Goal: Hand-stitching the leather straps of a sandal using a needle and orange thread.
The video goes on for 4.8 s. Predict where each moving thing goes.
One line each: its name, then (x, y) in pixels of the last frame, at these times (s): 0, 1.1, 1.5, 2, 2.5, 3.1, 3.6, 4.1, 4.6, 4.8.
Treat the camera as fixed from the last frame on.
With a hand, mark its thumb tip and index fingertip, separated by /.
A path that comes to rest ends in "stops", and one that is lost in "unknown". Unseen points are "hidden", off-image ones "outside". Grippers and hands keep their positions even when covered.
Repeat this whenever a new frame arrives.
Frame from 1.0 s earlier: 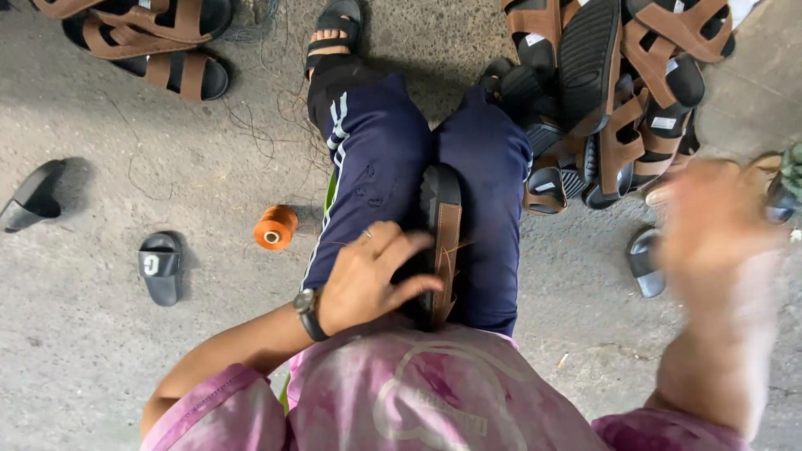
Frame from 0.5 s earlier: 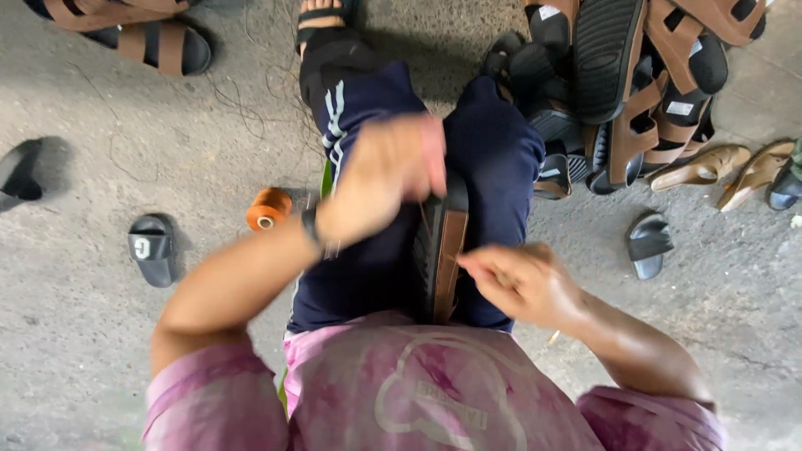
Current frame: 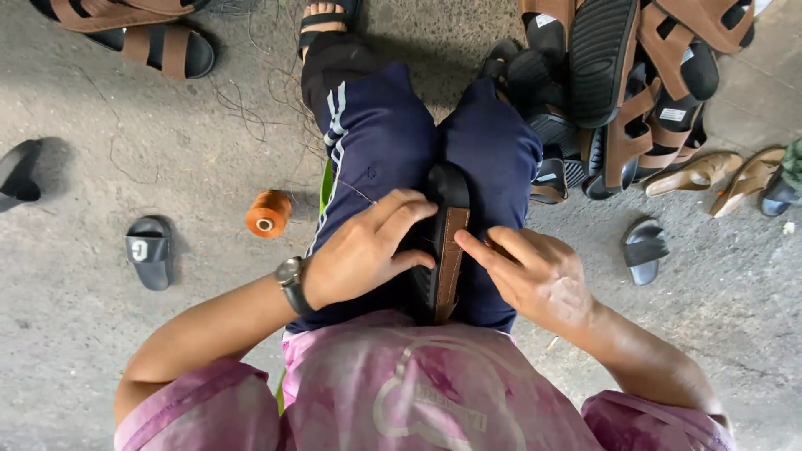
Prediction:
stitching needle awl: (484, 238) (437, 242) (477, 258) (480, 257) (490, 254) (504, 249) (499, 232) (473, 232) (449, 232) (441, 232)
strand of orange thread: (360, 193) (430, 247) (349, 244) (490, 243) (491, 232) (437, 189) (397, 190) (363, 191) (418, 225) (436, 236)
left hand: (436, 259)/(435, 205) (431, 259)/(427, 238) (452, 270)/(452, 274) (464, 274)/(446, 271) (449, 276)/(434, 232) (446, 110)/(457, 159) (445, 248)/(443, 201) (451, 246)/(443, 207) (418, 242)/(424, 245) (436, 255)/(431, 226)
right hand: (492, 252)/(458, 234) (474, 257)/(457, 237) (504, 266)/(484, 258) (516, 267)/(508, 259) (729, 213)/(734, 185) (478, 250)/(468, 245) (500, 241)/(463, 225) (478, 242)/(457, 224) (466, 249)/(466, 223) (480, 249)/(458, 227)

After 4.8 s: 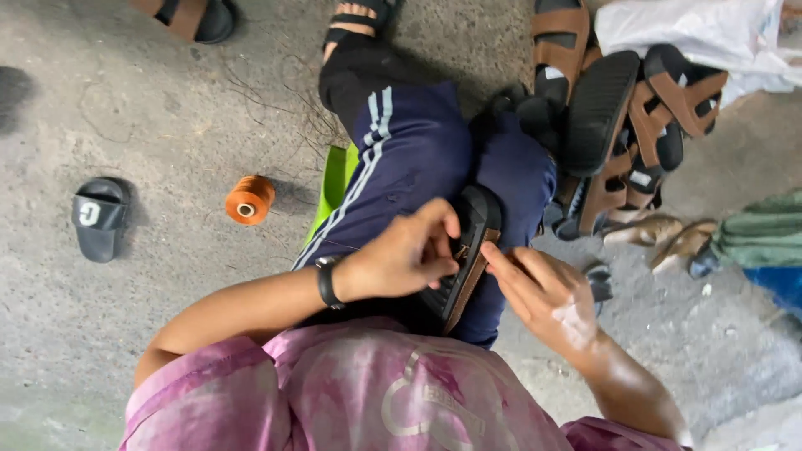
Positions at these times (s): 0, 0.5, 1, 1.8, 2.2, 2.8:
stitching needle awl: (466, 249) (498, 265) (500, 262) (503, 257) (516, 244) (467, 235)
strand of orange thread: (459, 252) (385, 239) (508, 217) (475, 177) (519, 186) (519, 174)
left hand: (455, 270)/(457, 241) (483, 280)/(483, 276) (468, 286)/(446, 244) (480, 102)/(469, 129) (466, 261)/(471, 216) (472, 258)/(467, 218)
right hand: (499, 270)/(486, 247) (513, 285)/(505, 269) (571, 282)/(575, 233) (504, 266)/(499, 236) (518, 260)/(491, 235) (485, 248)/(489, 242)

